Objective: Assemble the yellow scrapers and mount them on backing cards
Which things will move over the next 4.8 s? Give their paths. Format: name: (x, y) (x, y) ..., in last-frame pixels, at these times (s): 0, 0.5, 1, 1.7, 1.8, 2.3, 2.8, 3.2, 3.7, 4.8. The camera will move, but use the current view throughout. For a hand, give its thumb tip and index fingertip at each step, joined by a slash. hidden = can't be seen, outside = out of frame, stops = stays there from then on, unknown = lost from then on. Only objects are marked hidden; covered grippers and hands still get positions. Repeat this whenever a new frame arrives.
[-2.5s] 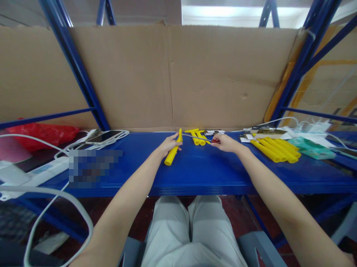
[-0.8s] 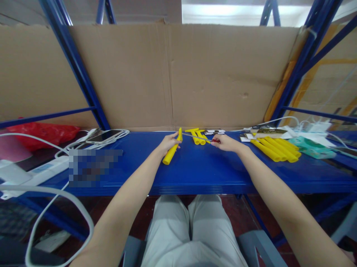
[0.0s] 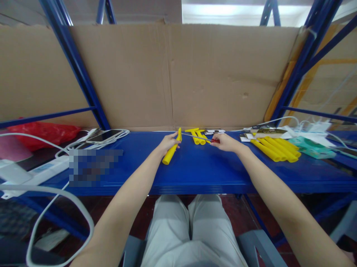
yellow scraper: (173, 149) (173, 149) (173, 149) (173, 149) (173, 149) (174, 149) (173, 148) (174, 148) (174, 149) (189, 146)
left hand: (181, 142)/(178, 132) (181, 143)/(178, 132) (181, 143)/(178, 132) (181, 143)/(179, 132) (181, 143)/(179, 132) (181, 143)/(180, 132) (179, 141)/(178, 133) (180, 142)/(177, 134) (181, 144)/(177, 133) (194, 140)/(189, 131)
right hand: (211, 144)/(213, 144) (211, 144)/(214, 145) (211, 145)/(214, 146) (209, 146)/(213, 147) (210, 146)/(213, 147) (212, 146)/(213, 147) (214, 147)/(215, 147) stops

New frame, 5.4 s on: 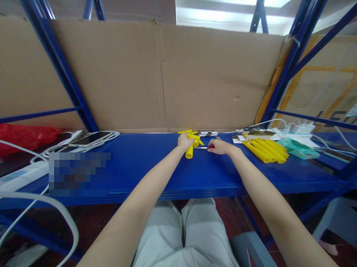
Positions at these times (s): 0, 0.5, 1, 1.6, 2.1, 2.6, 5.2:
yellow scraper: (191, 145) (190, 146) (192, 149) (194, 149) (194, 150) (194, 149) (177, 138)
red-handled screwdriver: (207, 148) (207, 148) (206, 148) (219, 148) stops
black and white backing card: (208, 133) (208, 133) (208, 133) (208, 133) (208, 132) (216, 120) (179, 138)
left hand: (193, 140)/(191, 135) (192, 138)/(190, 134) (197, 149)/(191, 140) (197, 148)/(192, 145) (193, 147)/(191, 143) (198, 148)/(192, 144) (172, 129)/(173, 130)
right hand: (208, 150)/(208, 149) (209, 150)/(208, 149) (209, 150)/(208, 148) (212, 132)/(216, 131) (212, 131)/(217, 129) (222, 120)/(227, 119) (189, 140)/(193, 137)

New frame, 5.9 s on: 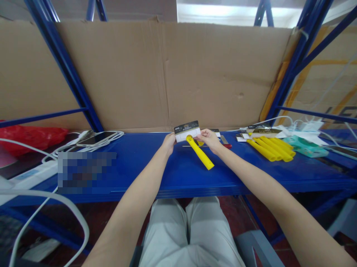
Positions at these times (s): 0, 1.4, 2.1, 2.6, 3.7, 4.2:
yellow scraper: (196, 148) (200, 148) (202, 149) (230, 137) (269, 137) (268, 144)
black and white backing card: (187, 131) (187, 137) (186, 139) (218, 118) (259, 121) (256, 128)
right hand: (194, 135)/(200, 134) (195, 139)/(198, 136) (193, 147)/(189, 145) (221, 130)/(215, 127) (259, 131)/(255, 130) (260, 135)/(253, 135)

